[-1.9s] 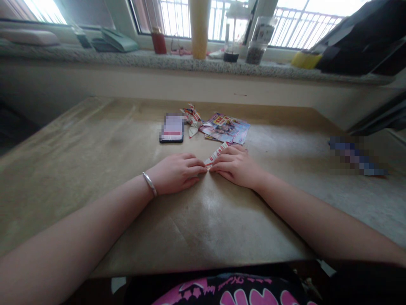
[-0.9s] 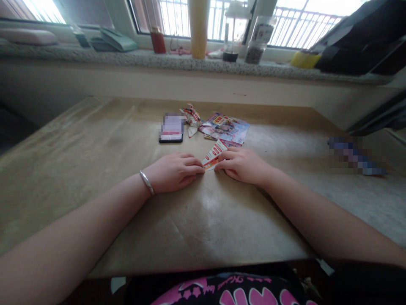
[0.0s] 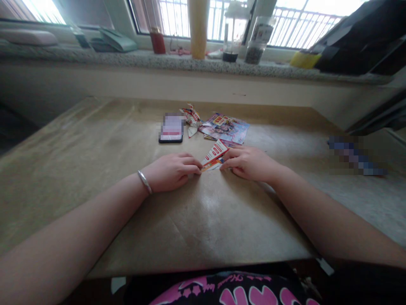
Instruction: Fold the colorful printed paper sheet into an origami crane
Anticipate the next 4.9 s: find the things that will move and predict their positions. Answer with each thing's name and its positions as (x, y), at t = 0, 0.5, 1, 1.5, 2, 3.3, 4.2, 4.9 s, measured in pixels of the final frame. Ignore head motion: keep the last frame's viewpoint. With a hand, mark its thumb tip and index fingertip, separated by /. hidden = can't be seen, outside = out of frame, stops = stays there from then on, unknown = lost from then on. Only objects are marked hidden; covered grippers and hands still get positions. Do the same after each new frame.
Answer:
colorful printed origami paper: (214, 157) (216, 157) (217, 157) (218, 157) (219, 157) (211, 159) (209, 164) (210, 164)
left hand: (190, 173)/(202, 176) (188, 173)/(200, 177) (187, 173)/(199, 177) (186, 174)/(197, 178) (188, 174)/(195, 179) (192, 173)/(193, 170) (198, 181)/(207, 163) (202, 180)/(207, 159)
right hand: (232, 167)/(222, 170) (239, 164)/(228, 169) (244, 164)/(232, 169) (246, 163)/(235, 168) (248, 162)/(236, 169) (231, 162)/(230, 159) (227, 159)/(219, 155) (227, 152)/(222, 154)

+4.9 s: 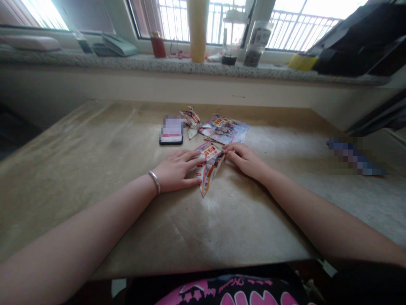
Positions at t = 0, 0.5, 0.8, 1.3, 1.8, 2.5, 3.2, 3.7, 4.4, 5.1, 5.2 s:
colorful printed origami paper: (210, 165) (212, 167) (210, 168) (210, 168) (211, 168) (213, 168) (212, 166) (213, 164) (212, 160) stops
left hand: (203, 181)/(207, 161) (202, 178)/(206, 159) (203, 178)/(206, 155) (195, 158)/(198, 152) (195, 167)/(193, 168) (200, 181)/(211, 182) (203, 177)/(211, 170) (209, 175)/(215, 162) (216, 181)/(220, 162) (210, 176)/(220, 162) (211, 176)/(220, 162)
right hand: (227, 153)/(222, 155) (225, 165)/(222, 164) (221, 173)/(211, 161) (222, 171)/(212, 158) (222, 172)/(214, 158) (222, 180)/(214, 159) (229, 171)/(220, 166) (228, 165)/(222, 163) (225, 160)/(224, 160) (229, 152)/(225, 152) (229, 151)/(225, 151)

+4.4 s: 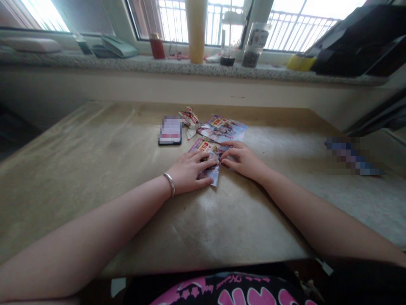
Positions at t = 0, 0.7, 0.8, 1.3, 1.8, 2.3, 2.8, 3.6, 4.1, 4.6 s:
left hand: (213, 181)/(217, 163) (207, 176)/(217, 162) (208, 177)/(217, 162) (211, 179)/(216, 162) (212, 179)/(216, 163) (211, 179)/(211, 151) (213, 184)/(211, 147) (213, 188)/(218, 147) (209, 173)/(213, 141) (210, 168)/(209, 151)
right hand: (222, 160)/(221, 160) (226, 153)/(222, 153) (226, 152)/(222, 151) (224, 149)/(228, 142) (224, 154)/(223, 152) (221, 158)/(223, 140) (221, 161)/(224, 150) (221, 155)/(228, 148) (219, 166)/(214, 163) (217, 163)/(212, 162)

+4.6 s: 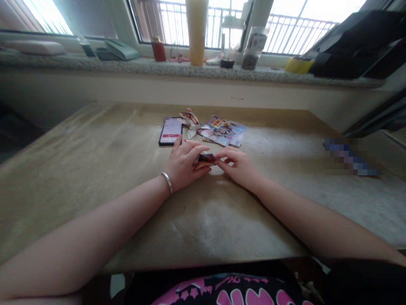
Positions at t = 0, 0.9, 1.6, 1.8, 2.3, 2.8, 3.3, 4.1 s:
colorful printed origami paper: (205, 160) (206, 158) (209, 150) (209, 150) (209, 149) (209, 149) (210, 150) (209, 152)
left hand: (209, 167)/(208, 151) (208, 161)/(208, 151) (209, 159)/(206, 158) (209, 160)/(206, 158) (208, 160)/(205, 158) (207, 159)/(203, 160) (206, 160)/(204, 162) (209, 161)/(206, 164)

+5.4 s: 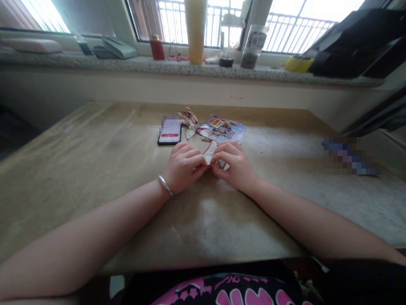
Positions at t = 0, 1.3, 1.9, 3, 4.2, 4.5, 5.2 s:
colorful printed origami paper: (211, 154) (210, 153) (211, 153) (209, 145) (212, 148) (211, 151) (209, 159)
left hand: (209, 162)/(202, 168) (206, 161)/(199, 165) (203, 161)/(199, 163) (188, 148)/(194, 148) (199, 162)/(209, 154) (196, 157)/(201, 155) (198, 162)/(199, 160)
right hand: (214, 164)/(212, 165) (222, 158)/(217, 158) (217, 160)/(216, 162) (216, 162)/(214, 160) (223, 156)/(219, 155) (220, 162)/(218, 164) (222, 169)/(220, 173)

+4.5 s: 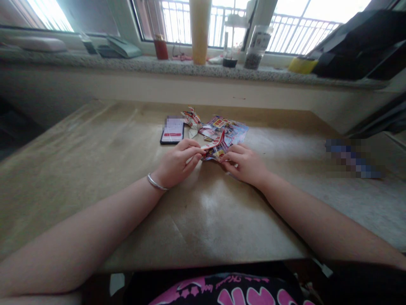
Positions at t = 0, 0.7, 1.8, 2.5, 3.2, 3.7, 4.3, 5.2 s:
colorful printed origami paper: (215, 150) (213, 158) (213, 157) (212, 155) (212, 155) (212, 156) (212, 156) (212, 159)
left hand: (200, 156)/(205, 154) (202, 161)/(203, 159) (207, 173)/(215, 169) (208, 174)/(216, 169) (210, 180)/(220, 173) (210, 183)/(222, 175) (210, 183)/(223, 175) (215, 178)/(216, 172)
right hand: (224, 162)/(222, 164) (226, 169)/(224, 172) (225, 165)/(221, 165) (226, 160)/(225, 161) (227, 154)/(226, 154) (224, 152)/(224, 153) (226, 148)/(227, 147) (226, 161)/(224, 162)

